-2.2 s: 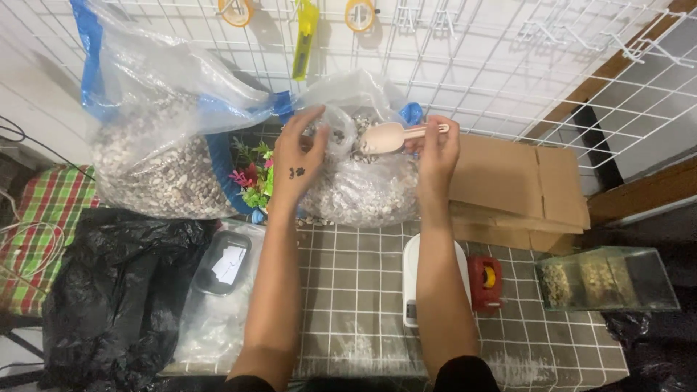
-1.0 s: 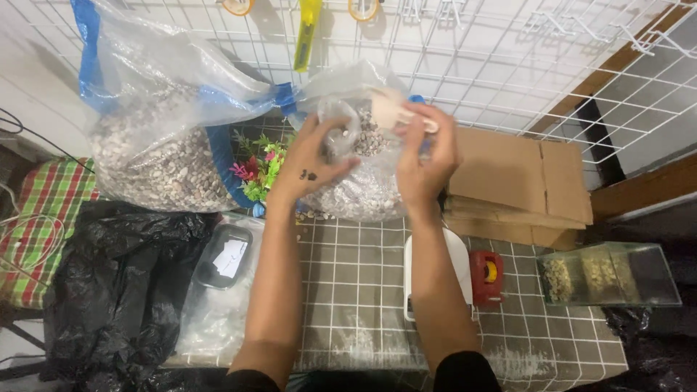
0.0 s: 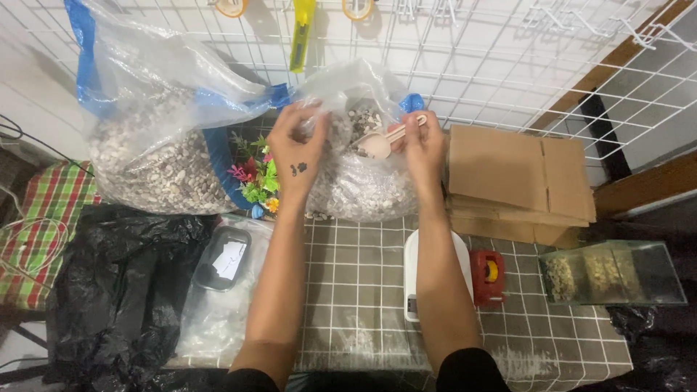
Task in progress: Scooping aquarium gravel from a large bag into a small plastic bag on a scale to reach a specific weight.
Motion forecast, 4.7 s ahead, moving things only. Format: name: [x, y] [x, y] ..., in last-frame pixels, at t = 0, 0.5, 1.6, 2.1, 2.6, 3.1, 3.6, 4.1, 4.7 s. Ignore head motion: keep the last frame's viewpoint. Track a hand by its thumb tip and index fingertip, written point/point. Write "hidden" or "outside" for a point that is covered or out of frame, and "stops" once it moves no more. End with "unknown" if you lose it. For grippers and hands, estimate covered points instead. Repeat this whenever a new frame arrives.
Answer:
pale pink plastic scoop: [386, 140] [416, 126] [357, 116] [381, 114] [386, 144] [392, 137] [395, 116] [352, 123] [377, 120]
left hand: [330, 114]/[327, 113] [335, 112]/[339, 101] [325, 122]/[329, 102] [307, 126]/[314, 95] [301, 123]/[304, 94] [306, 120]/[313, 96] [326, 123]/[333, 106] [318, 121]/[329, 104] [334, 132]/[326, 106]
right hand: [414, 118]/[406, 118] [458, 111]/[453, 111] [366, 132]/[371, 127] [406, 115]/[407, 106] [412, 125]/[420, 118] [427, 121]/[430, 115] [438, 109]/[439, 104] [358, 134]/[357, 134] [396, 121]/[395, 117]

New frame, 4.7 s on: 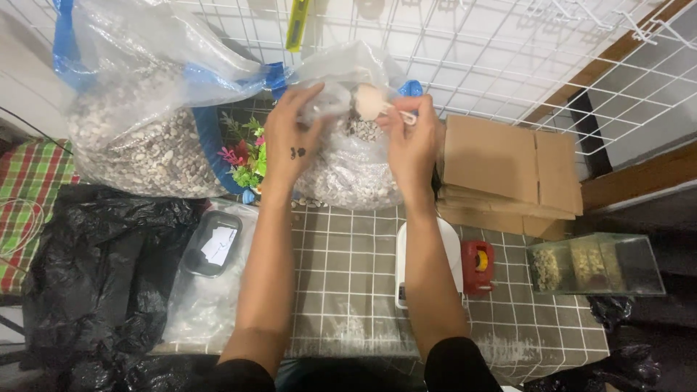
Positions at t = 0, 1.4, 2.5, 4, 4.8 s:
pale pink plastic scoop: [377, 106] hidden [377, 201] [362, 127] [503, 270]
small clear plastic bag: [328, 109] [382, 175] [436, 268] stops
left hand: [332, 116]/[324, 89] [378, 153]/[388, 162] [329, 260]/[332, 245] [323, 204]/[344, 214] [389, 274]/[399, 263]
right hand: [396, 107]/[396, 103] [386, 178]/[403, 175] [490, 263]/[541, 251] [380, 143]/[376, 145] [535, 248]/[531, 236]

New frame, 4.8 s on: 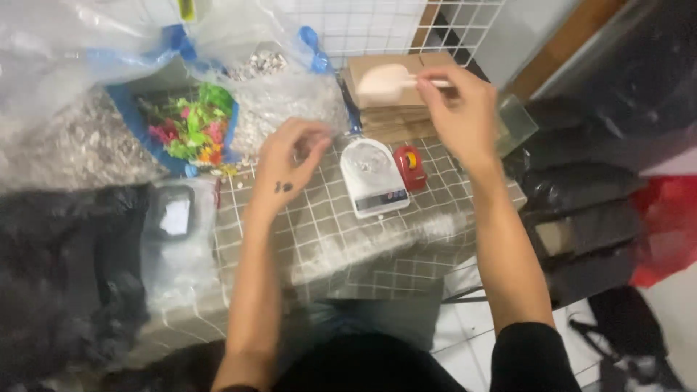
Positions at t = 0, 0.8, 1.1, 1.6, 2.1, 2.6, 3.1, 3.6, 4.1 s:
pale pink plastic scoop: [396, 83] [463, 168] [454, 158] [474, 164] [451, 168] [449, 167] [430, 172] [414, 160] [446, 164]
small clear plastic bag: [370, 160] [392, 163] [400, 161] [405, 160] [400, 164] [417, 171] [402, 168] [395, 158] [395, 157]
left hand: [327, 141]/[332, 132] [411, 127]/[417, 130] [418, 131]/[415, 112] [400, 191]/[407, 140] [390, 165]/[395, 135] [436, 146]/[435, 143] [374, 172]/[378, 157] [367, 160]/[371, 148] [365, 158]/[367, 149]
right hand: [422, 84]/[416, 77] [462, 158]/[471, 159] [457, 154]/[470, 143] [483, 157]/[487, 157] [460, 167]/[463, 165] [447, 165]/[446, 158] [433, 170]/[429, 167] [428, 158]/[424, 157] [466, 162]/[458, 160]

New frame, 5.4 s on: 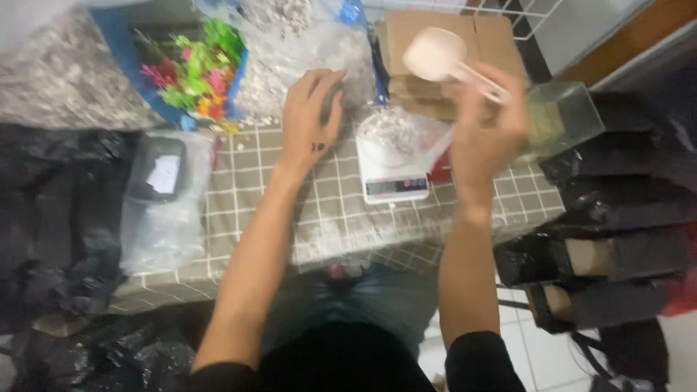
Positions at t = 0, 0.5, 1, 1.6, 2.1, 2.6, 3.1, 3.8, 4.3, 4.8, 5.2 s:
pale pink plastic scoop: [450, 63] [502, 164] [469, 165] [455, 156] [435, 140] [453, 148] [513, 152] [380, 24] [519, 159] [450, 156] [449, 151]
small clear plastic bag: [400, 134] [438, 144] [432, 147] [421, 143] [412, 138] [412, 139] [398, 137] [398, 137] [398, 137] [410, 139] [415, 136]
left hand: [337, 93]/[345, 75] [455, 160]/[440, 132] [442, 148]/[431, 134] [393, 135]/[400, 117] [385, 145]/[392, 119] [384, 136]/[390, 126] [306, 96]/[306, 77] [277, 93]/[268, 74] [337, 99]/[341, 88] [374, 134]/[385, 124] [405, 144]/[412, 132]
right hand: [469, 82]/[475, 66] [543, 160]/[530, 166] [495, 165]/[488, 165] [473, 155]/[466, 155] [459, 138]/[450, 139] [484, 153]/[475, 151] [561, 160]/[546, 158] [385, 45]/[389, 20] [571, 161]/[555, 163] [481, 151]/[471, 155] [480, 151]/[467, 154]

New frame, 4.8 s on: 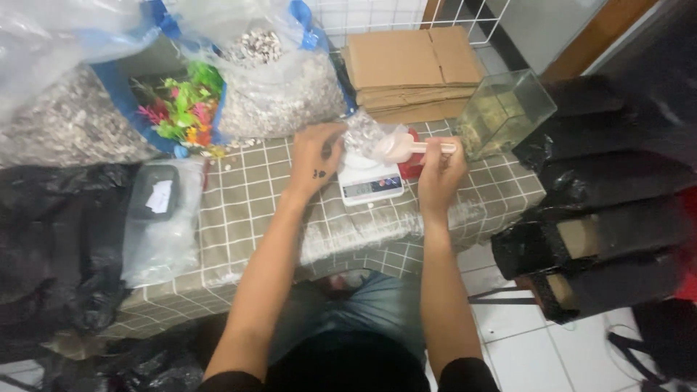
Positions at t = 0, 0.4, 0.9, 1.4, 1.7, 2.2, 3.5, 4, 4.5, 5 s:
pale pink plastic scoop: [408, 148] [406, 144] [391, 142] [389, 136] [402, 135] [453, 139] [465, 123] [458, 149] [408, 151] [400, 148]
left hand: [340, 139]/[348, 129] [367, 143]/[371, 132] [347, 136]/[352, 127] [345, 137]/[351, 123] [341, 139]/[349, 124] [278, 113]/[276, 97] [279, 114]/[282, 103] [319, 118]/[326, 113] [385, 159]/[382, 144] [352, 137]/[358, 129]
right hand: [435, 139]/[428, 145] [433, 139]/[423, 144] [408, 141]/[404, 143] [413, 138]/[409, 138] [435, 139]/[428, 138] [491, 142]/[483, 147] [507, 122]/[497, 125] [499, 142]/[484, 148] [431, 152]/[424, 152] [421, 151]/[414, 150]

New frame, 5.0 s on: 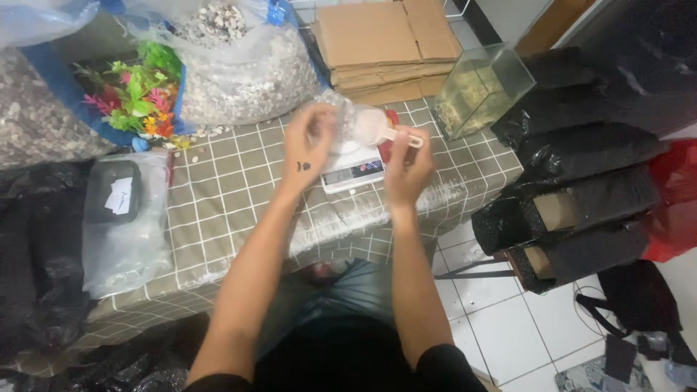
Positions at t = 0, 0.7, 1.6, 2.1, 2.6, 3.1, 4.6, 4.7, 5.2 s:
pale pink plastic scoop: [381, 130] [374, 125] [436, 136] [374, 78] [307, 37] [446, 134] [366, 128] [371, 128] [418, 134]
small clear plastic bag: [351, 121] [346, 122] [324, 127] [324, 127] [324, 127] [343, 131] stops
left hand: [330, 121]/[336, 112] [326, 134]/[325, 110] [254, 99]/[252, 84] [224, 103]/[212, 89] [233, 101]/[224, 88] [316, 121]/[324, 112] [323, 129]/[329, 125] [323, 126]/[331, 122] [321, 129]/[334, 120]
right hand: [403, 133]/[396, 132] [400, 120]/[389, 121] [470, 138]/[462, 137] [418, 75]/[408, 77] [315, 55]/[317, 36] [490, 121]/[473, 128] [398, 125]/[384, 123] [401, 125]/[386, 123] [457, 132]/[439, 130]

